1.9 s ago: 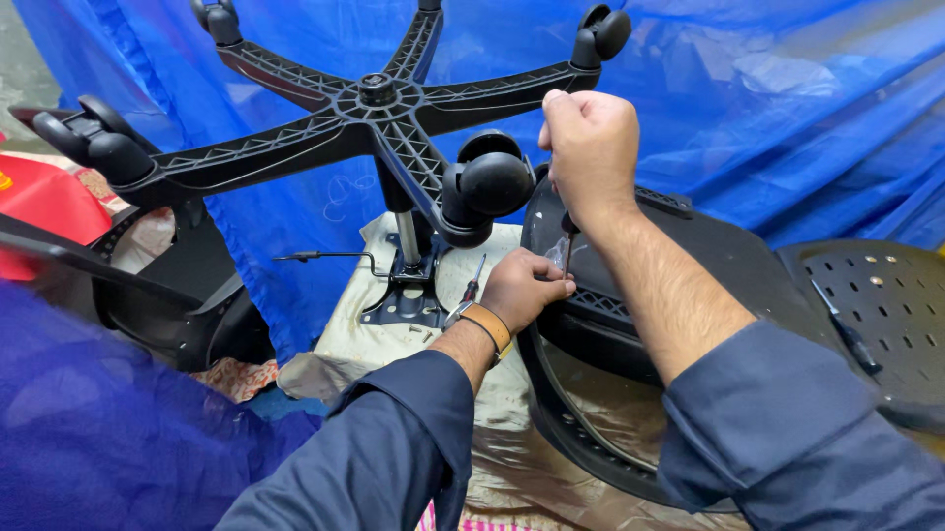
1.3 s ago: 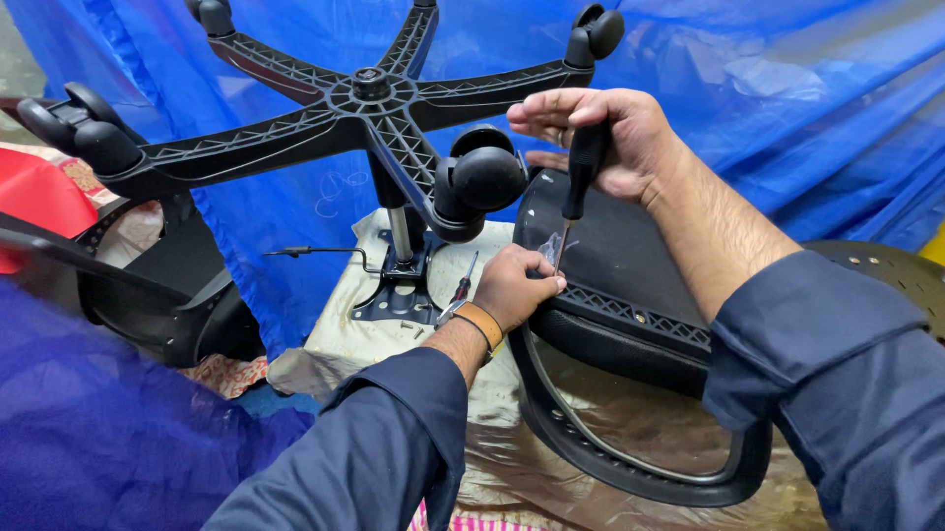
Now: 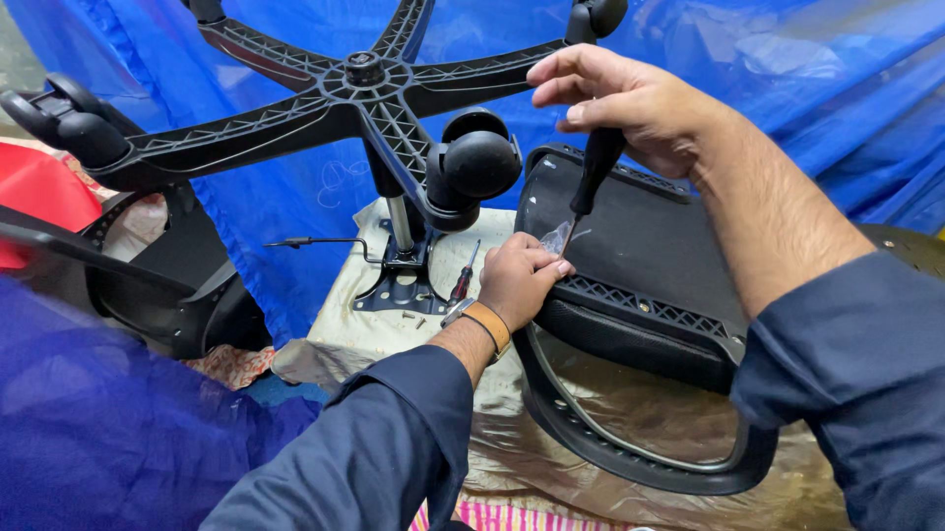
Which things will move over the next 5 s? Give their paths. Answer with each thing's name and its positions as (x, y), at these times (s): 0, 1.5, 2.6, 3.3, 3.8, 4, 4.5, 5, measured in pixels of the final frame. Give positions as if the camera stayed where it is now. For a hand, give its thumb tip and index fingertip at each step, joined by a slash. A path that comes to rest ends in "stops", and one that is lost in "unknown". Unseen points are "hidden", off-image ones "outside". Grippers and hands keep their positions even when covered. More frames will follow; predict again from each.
right hand: (566, 120)/(533, 80) (600, 72)/(597, 106) (608, 48)/(603, 106) (572, 59)/(598, 132) (624, 69)/(604, 120) (619, 64)/(594, 98) (583, 69)/(604, 118) (618, 62)/(595, 104)

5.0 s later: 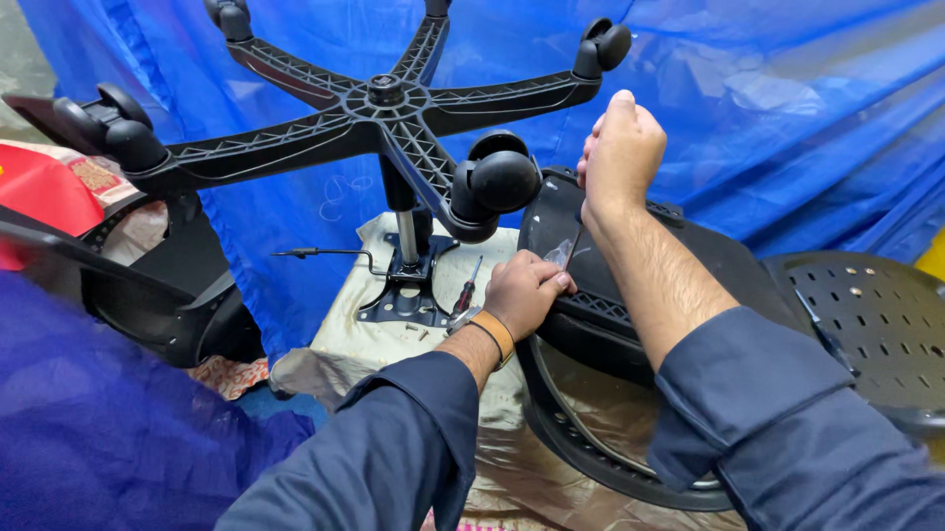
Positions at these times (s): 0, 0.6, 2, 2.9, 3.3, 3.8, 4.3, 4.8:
black-handled screwdriver: (580, 215) (577, 200) (599, 210) (590, 204) (585, 212) (578, 212) (579, 213) (580, 203)
right hand: (626, 94)/(603, 131) (577, 120)/(575, 139) (629, 124)/(635, 147) (579, 100)/(604, 135) (580, 120)/(596, 152) (571, 121)/(594, 149) (572, 127)/(590, 159) (580, 114)/(599, 138)

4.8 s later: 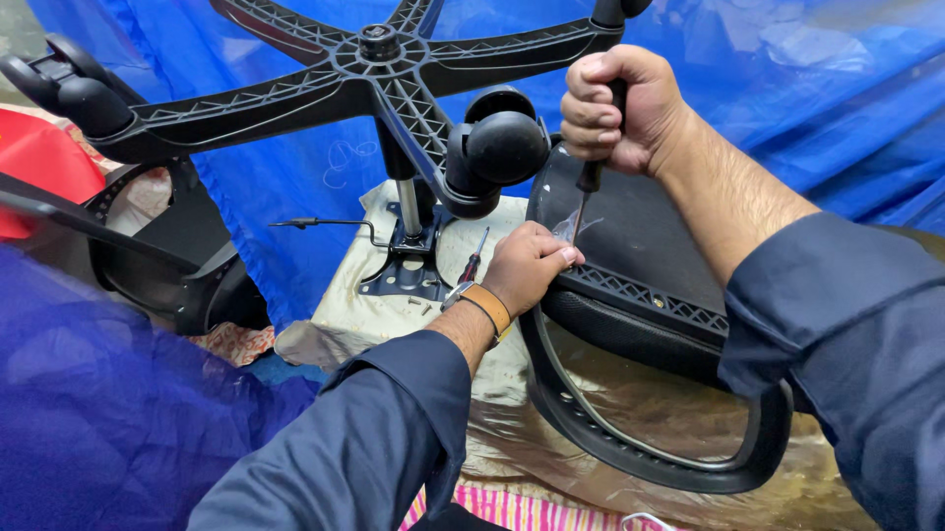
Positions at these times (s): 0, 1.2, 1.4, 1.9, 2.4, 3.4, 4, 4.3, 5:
black-handled screwdriver: (592, 173) (593, 182) (588, 175) (612, 181) (621, 173) (601, 174) (590, 176) (609, 167) (598, 164)
right hand: (596, 68)/(617, 98) (606, 73)/(623, 109) (589, 67)/(603, 102) (638, 72)/(632, 102) (661, 79)/(652, 98) (620, 66)/(638, 99) (617, 47)/(610, 88) (626, 58)/(625, 90) (608, 39)/(637, 87)

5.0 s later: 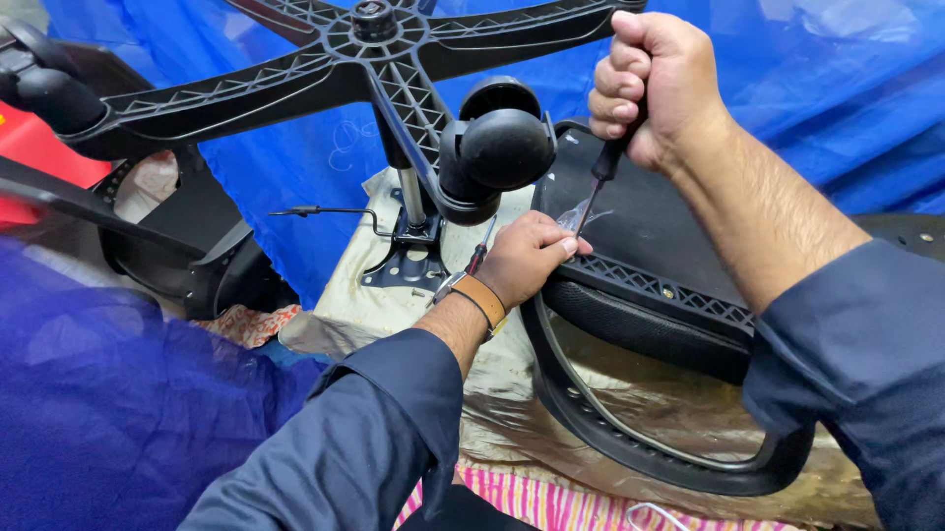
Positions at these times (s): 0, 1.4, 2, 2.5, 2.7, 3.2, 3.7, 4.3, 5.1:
left hand: (572, 246)/(584, 246) (576, 246)/(582, 243) (570, 242)/(579, 243) (568, 236)/(577, 236) (569, 238)/(576, 238) (571, 238)/(577, 242) (578, 244)/(582, 243) (550, 237)/(573, 232) (550, 249)/(571, 241)
right hand: (624, 14)/(656, 70) (638, 27)/(620, 76) (636, 35)/(629, 58) (651, 28)/(651, 59) (647, 28)/(647, 59) (634, 27)/(635, 65) (600, 45)/(604, 94) (644, 61)/(666, 103) (637, 55)/(658, 103)

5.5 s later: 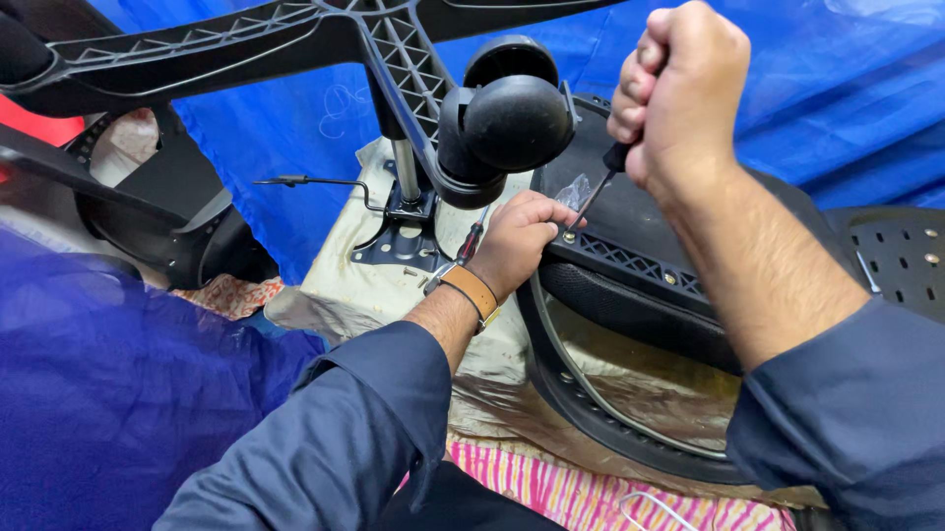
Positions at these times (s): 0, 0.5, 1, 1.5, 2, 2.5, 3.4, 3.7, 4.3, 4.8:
black-handled screwdriver: (617, 155) (610, 154) (608, 147) (608, 146) (635, 139) (615, 138) (598, 132) (608, 113) (598, 122) (597, 141)
left hand: (551, 230)/(575, 222) (557, 228)/(570, 224) (567, 250)/(568, 221) (570, 241)/(567, 219) (549, 220)/(569, 206) (562, 225)/(568, 220) stops
right hand: (664, 17)/(662, 63) (650, 36)/(657, 84) (631, 5)/(645, 61) (631, 14)/(639, 63) (688, 3)/(693, 53) (643, 6)/(652, 49) outside/(631, 27) outside/(629, 30) outside/(625, 30) (626, 9)/(641, 54)

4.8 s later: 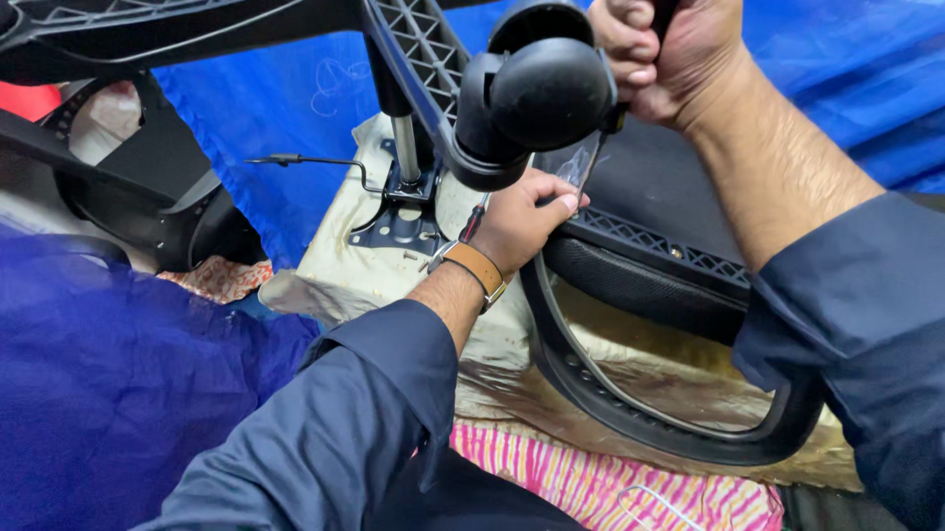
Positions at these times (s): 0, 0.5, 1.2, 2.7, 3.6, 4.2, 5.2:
black-handled screwdriver: (613, 119) (594, 158) (633, 100) (634, 94) (616, 82) (600, 63) (624, 107)
left hand: (575, 202)/(581, 202) (576, 202)/(580, 203) (573, 200)/(581, 205) (551, 201)/(568, 196) (555, 191)/(570, 192) (572, 186)/(583, 199) (599, 250)/(606, 203)
right hand: outside/(665, 24) outside/(667, 14) outside/(666, 8) outside/(662, 8) outside outside outside

